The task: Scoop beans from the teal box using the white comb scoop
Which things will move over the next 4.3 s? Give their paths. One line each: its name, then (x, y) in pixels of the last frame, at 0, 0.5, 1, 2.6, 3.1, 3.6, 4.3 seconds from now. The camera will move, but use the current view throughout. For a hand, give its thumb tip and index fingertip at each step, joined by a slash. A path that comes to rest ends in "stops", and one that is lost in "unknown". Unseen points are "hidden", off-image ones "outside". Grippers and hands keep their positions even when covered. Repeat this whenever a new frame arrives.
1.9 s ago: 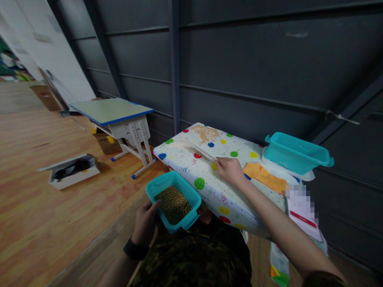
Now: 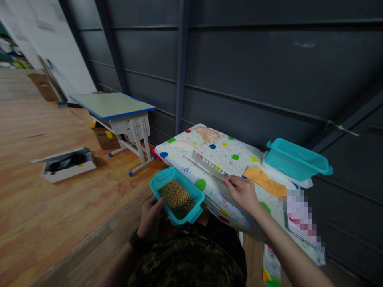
white slotted comb scoop: (210, 166) (209, 159) (206, 163) (203, 152) (202, 154) (201, 154) (199, 157)
right hand: (223, 177)/(222, 187) (222, 171)/(218, 175) (219, 172)/(219, 181) (215, 162)/(211, 164) (214, 160)/(210, 163) (213, 162)/(210, 166) (212, 163)/(214, 173)

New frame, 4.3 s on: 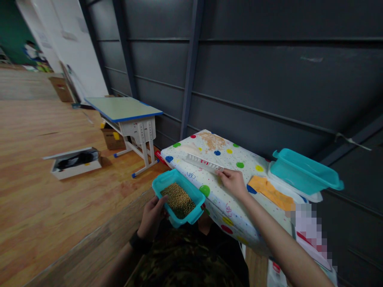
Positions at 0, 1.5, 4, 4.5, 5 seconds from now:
small teal box of beans: (178, 198) (178, 198) hidden (179, 209) hidden
white slotted comb scoop: (204, 163) (200, 172) (213, 151) (211, 152) (209, 156)
right hand: (217, 170)/(218, 180) (211, 179)/(223, 193) (222, 158)/(220, 156) (222, 160)/(218, 157) (222, 161)/(217, 159)

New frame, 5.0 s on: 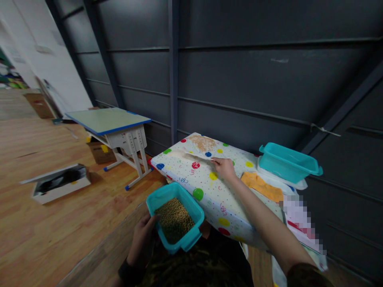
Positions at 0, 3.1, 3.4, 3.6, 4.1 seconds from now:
white slotted comb scoop: (200, 159) (210, 163) (210, 164) (211, 164) (209, 167)
right hand: (213, 162)/(208, 160) (219, 164)/(218, 167) (221, 166)/(219, 168) (221, 167)/(219, 169) (218, 169)/(216, 172)

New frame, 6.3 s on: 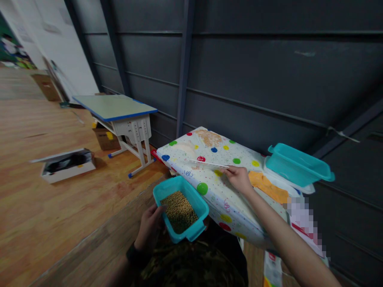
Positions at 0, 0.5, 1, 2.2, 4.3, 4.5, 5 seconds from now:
white slotted comb scoop: (210, 164) (209, 164) (207, 168) (215, 179) (222, 167) (221, 175) (217, 186)
left hand: (170, 204)/(164, 212) (171, 204)/(163, 211) (171, 203)/(166, 209) (177, 201)/(172, 210) (178, 202)/(173, 211) unknown
right hand: (220, 168)/(219, 175) (219, 168)/(222, 178) (218, 168)/(222, 180) (228, 184)/(229, 194) (229, 173)/(231, 182) (234, 181)/(234, 191) (231, 194)/(228, 201)

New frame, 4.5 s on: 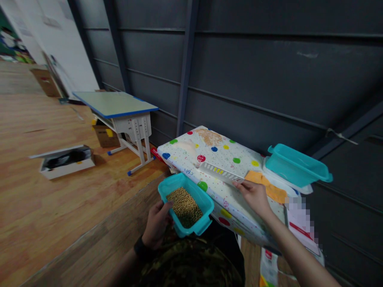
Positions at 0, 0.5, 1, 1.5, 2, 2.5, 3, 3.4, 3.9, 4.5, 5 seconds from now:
small teal box of beans: (186, 205) (187, 206) (182, 200) stops
white slotted comb scoop: (221, 174) (217, 184) (207, 169) (209, 166) (215, 165) (214, 168) (211, 171) (210, 171) (214, 167) (213, 169) (211, 171)
right hand: (234, 180)/(234, 190) (231, 192)/(227, 200) (221, 179)/(218, 187) (220, 177)/(220, 188) (226, 177)/(226, 188) (225, 178)/(225, 187) (224, 180)/(223, 189) (224, 179)/(224, 189) (226, 178)/(227, 189) (224, 177)/(229, 192) (223, 179)/(227, 194)

